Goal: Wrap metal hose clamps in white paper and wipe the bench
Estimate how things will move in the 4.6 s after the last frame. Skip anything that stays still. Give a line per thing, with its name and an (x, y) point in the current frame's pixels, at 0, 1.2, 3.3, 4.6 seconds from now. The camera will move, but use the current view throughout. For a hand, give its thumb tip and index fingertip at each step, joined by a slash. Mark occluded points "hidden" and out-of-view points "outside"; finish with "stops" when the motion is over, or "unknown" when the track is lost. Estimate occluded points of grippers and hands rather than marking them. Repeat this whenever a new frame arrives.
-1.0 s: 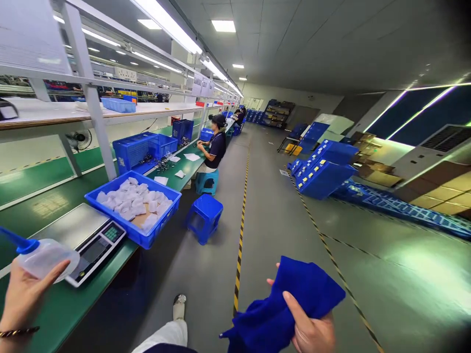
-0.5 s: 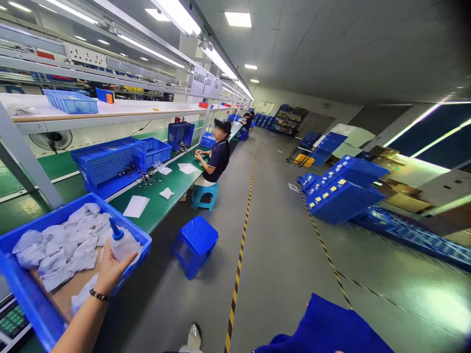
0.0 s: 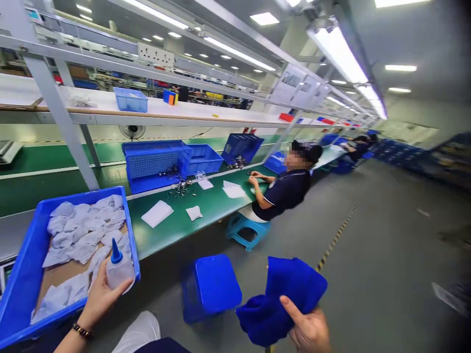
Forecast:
clear squeeze bottle with blue nozzle: (119, 270) (147, 217) (161, 226) (157, 226)
blue cloth: (281, 299) (182, 212) (176, 207) (176, 210)
left hand: (130, 275)/(118, 256) (149, 221)/(143, 219) (164, 224)/(160, 225) (162, 225)/(157, 226)
right hand: (279, 291)/(285, 270) (167, 204)/(165, 198) (169, 193)/(165, 191) (156, 206)/(152, 204)

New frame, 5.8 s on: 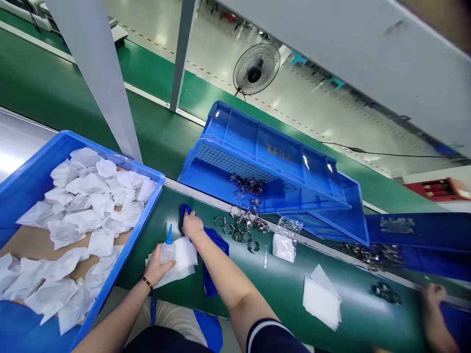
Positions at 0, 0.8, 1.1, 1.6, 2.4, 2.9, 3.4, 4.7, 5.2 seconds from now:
clear squeeze bottle with blue nozzle: (168, 251) (168, 250) (168, 250) (173, 245) (170, 233) (171, 246) stops
blue cloth: (214, 249) (209, 258) (209, 258) (211, 254) (214, 262) (213, 257) (216, 251) (217, 246) (216, 244)
left hand: (173, 259)/(167, 247) (174, 260)/(168, 248) (174, 261)/(168, 248) (178, 252)/(170, 240) (175, 242)/(168, 233) (175, 255)/(170, 244) stops
right hand: (187, 219)/(189, 203) (188, 220)/(189, 205) (190, 217)/(191, 202) (199, 212)/(199, 198) (192, 221)/(187, 209) (193, 216)/(190, 204) (188, 221)/(183, 211) (190, 223)/(188, 209) (188, 226)/(186, 211)

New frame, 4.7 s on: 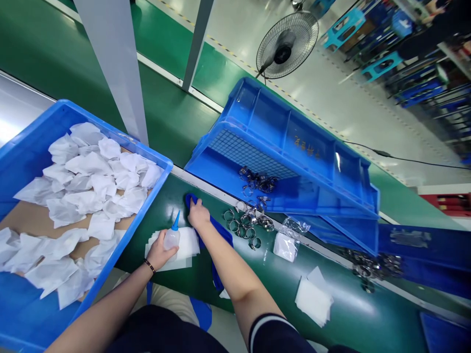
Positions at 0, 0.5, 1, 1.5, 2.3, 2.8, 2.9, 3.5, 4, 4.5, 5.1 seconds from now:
blue cloth: (219, 240) (219, 238) (219, 238) (217, 238) (217, 235) (217, 229) (214, 225) (219, 231) (220, 228) (220, 240) (221, 239)

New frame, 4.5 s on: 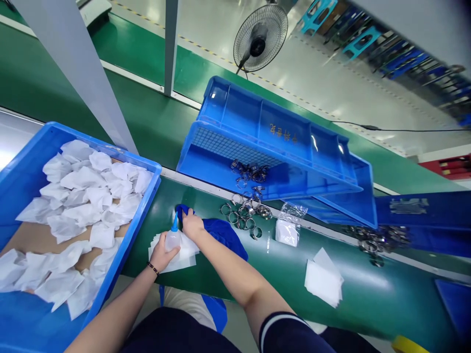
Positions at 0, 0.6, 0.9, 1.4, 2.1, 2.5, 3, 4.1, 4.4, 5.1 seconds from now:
clear squeeze bottle with blue nozzle: (173, 239) (173, 238) (173, 236) (173, 239) (173, 234) (176, 221) (175, 234) (175, 242) stops
blue cloth: (219, 234) (220, 234) (221, 225) (220, 233) (212, 225) (225, 238) (223, 234) (221, 232) (221, 232) (222, 228)
left hand: (178, 246)/(171, 234) (178, 246)/(171, 235) (179, 246)/(171, 235) (179, 246)/(172, 235) (179, 241)/(172, 232) (183, 228)/(174, 224) (181, 242)/(174, 230) (179, 249)/(175, 235) stops
right hand: (187, 216)/(184, 205) (189, 214)/(186, 204) (189, 213)/(187, 201) (188, 215)/(185, 205) (201, 201)/(202, 188) (201, 213)/(203, 199) (192, 213)/(188, 202) stops

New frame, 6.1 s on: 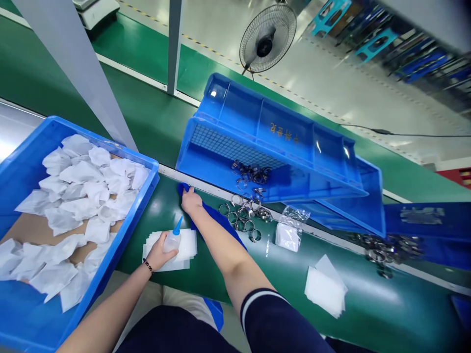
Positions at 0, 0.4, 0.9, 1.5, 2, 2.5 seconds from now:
clear squeeze bottle with blue nozzle: (172, 240) (172, 241) (171, 241) (173, 235) (177, 239) (257, 260)
blue cloth: (214, 220) (217, 222) (214, 227) (238, 241) (347, 317) hidden
left hand: (176, 251)/(173, 236) (176, 250)/(173, 235) (175, 250)/(172, 235) (179, 244)/(173, 231) (184, 251)/(177, 234) (262, 271)/(254, 253)
right hand: (187, 205)/(185, 196) (188, 206)/(186, 197) (186, 210)/(184, 201) (247, 221)/(250, 202) (393, 311)/(390, 283) unknown

